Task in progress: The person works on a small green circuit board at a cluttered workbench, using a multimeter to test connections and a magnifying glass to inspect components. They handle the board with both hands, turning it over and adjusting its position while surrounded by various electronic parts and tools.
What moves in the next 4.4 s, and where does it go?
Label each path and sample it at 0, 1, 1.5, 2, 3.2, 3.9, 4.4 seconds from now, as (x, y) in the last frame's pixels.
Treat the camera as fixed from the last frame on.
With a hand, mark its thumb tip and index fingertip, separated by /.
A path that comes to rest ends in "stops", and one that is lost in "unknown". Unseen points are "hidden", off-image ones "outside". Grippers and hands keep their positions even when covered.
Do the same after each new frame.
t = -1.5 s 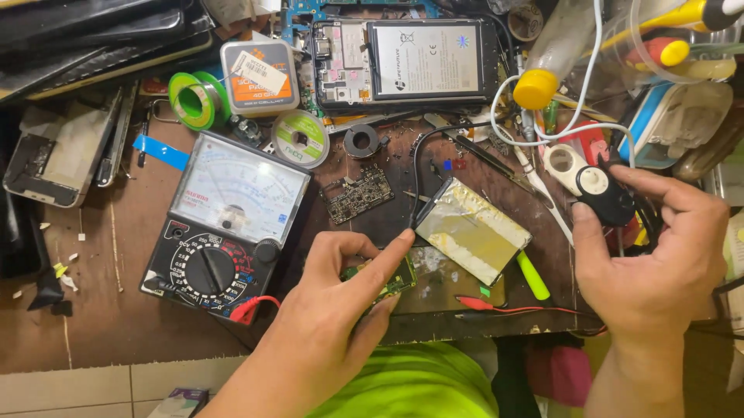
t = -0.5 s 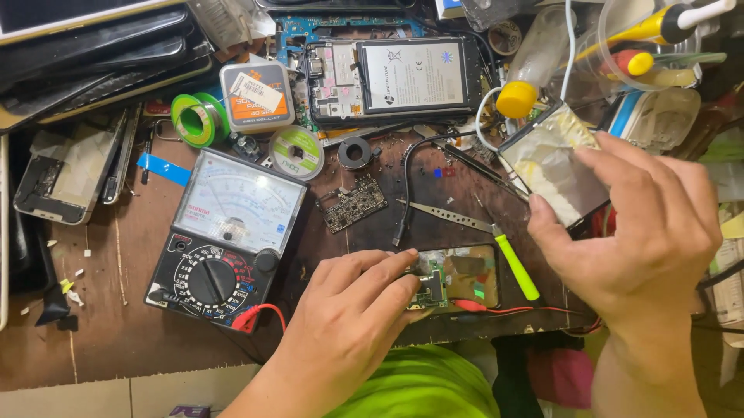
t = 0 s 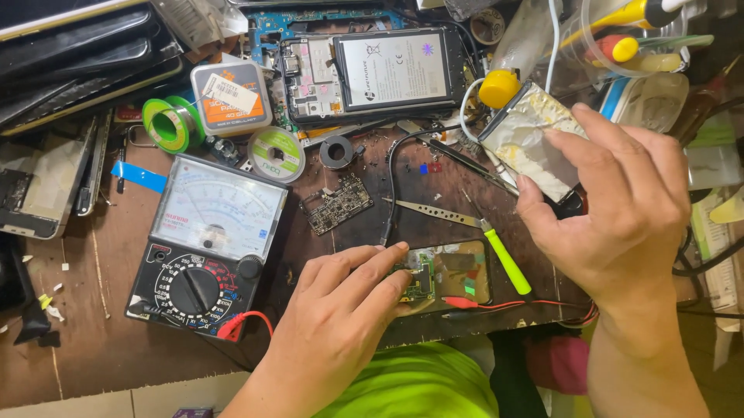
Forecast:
small green circuit board: (409, 278) (406, 277) (406, 265) (408, 263) (411, 277) (411, 286) (395, 282)
flat box covered in foil and tape: (535, 144) (516, 169) stops
left hand: (410, 300)/(403, 279) (408, 304)/(398, 286) (400, 318)/(401, 295) (405, 315)/(397, 297) (412, 336)/(407, 307) (420, 342)/(406, 308) (398, 340)/(393, 308)
right hand: (533, 166)/(555, 138) (457, 264)/(461, 248) (447, 273)/(437, 273) (432, 279)/(422, 277) (441, 289)/(427, 282) (455, 312)/(427, 294) (434, 297)/(416, 279)

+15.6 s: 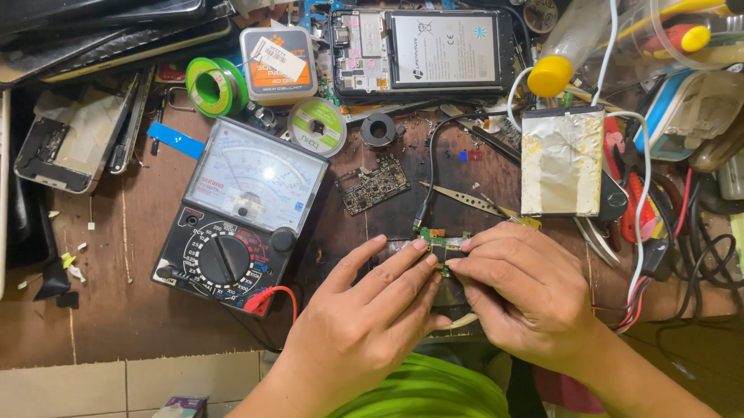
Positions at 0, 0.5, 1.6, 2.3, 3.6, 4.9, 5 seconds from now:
small green circuit board: (444, 251) (447, 251) (444, 251) (450, 252) hidden (463, 254) (458, 257)
left hand: (452, 315)/(438, 277) (453, 316)/(443, 279) (451, 315)/(441, 276) (452, 317)/(442, 276) (466, 271)/(489, 256) (459, 303)/(442, 262) (461, 311)/(444, 274)
right hand: (463, 269)/(459, 267) (464, 270)/(460, 268) (457, 262)/(457, 261) (480, 266)/(477, 255) (555, 261)/(564, 256) (489, 253)/(486, 252) (480, 254)/(475, 253)

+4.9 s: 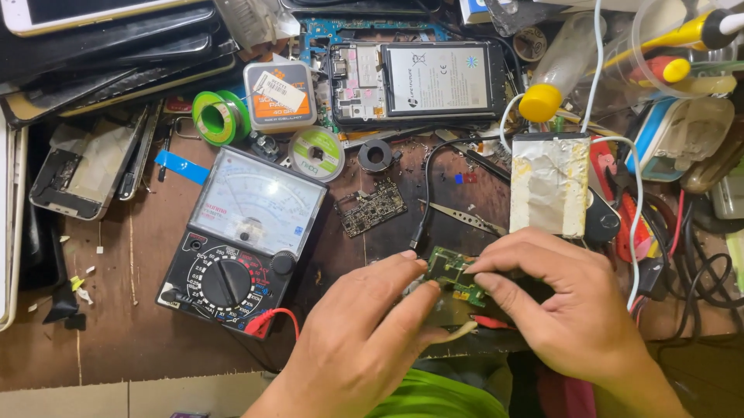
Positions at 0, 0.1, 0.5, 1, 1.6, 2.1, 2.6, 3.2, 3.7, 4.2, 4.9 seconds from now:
left hand: (450, 326)/(433, 286) (452, 333)/(436, 297) (444, 327)/(431, 295) (434, 321)/(442, 290) (447, 324)/(442, 291) (441, 322)/(442, 291) (446, 323)/(442, 291) stops
right hand: (481, 274)/(478, 273) (472, 275)/(468, 274) (477, 268)/(472, 264) (468, 259)/(452, 248) (463, 259)/(451, 256) (461, 258)/(450, 257) (463, 261)/(449, 256) (470, 269)/(463, 267) (478, 265)/(472, 260) (462, 266)/(457, 262) (454, 260)/(445, 258)

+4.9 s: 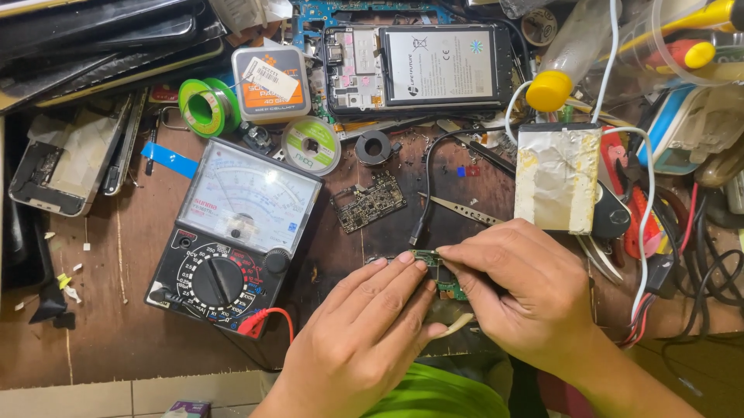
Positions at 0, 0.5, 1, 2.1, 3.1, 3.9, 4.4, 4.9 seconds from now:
small green circuit board: (441, 274) (440, 274) (440, 274) (444, 279) (441, 90) (430, 36) (438, 45) (438, 44)
left hand: (447, 326)/(432, 286) (446, 327)/(434, 289) (444, 326)/(433, 287) (458, 372)/(434, 295) (407, 79)/(423, 70) (399, 59)/(433, 44) (406, 71)/(439, 61) (408, 61)/(443, 52)
right hand: (454, 255)/(445, 253) (455, 257)/(445, 255) (457, 259)/(445, 254) (450, 298)/(460, 251) (532, 21)/(504, 14) outside outside outside

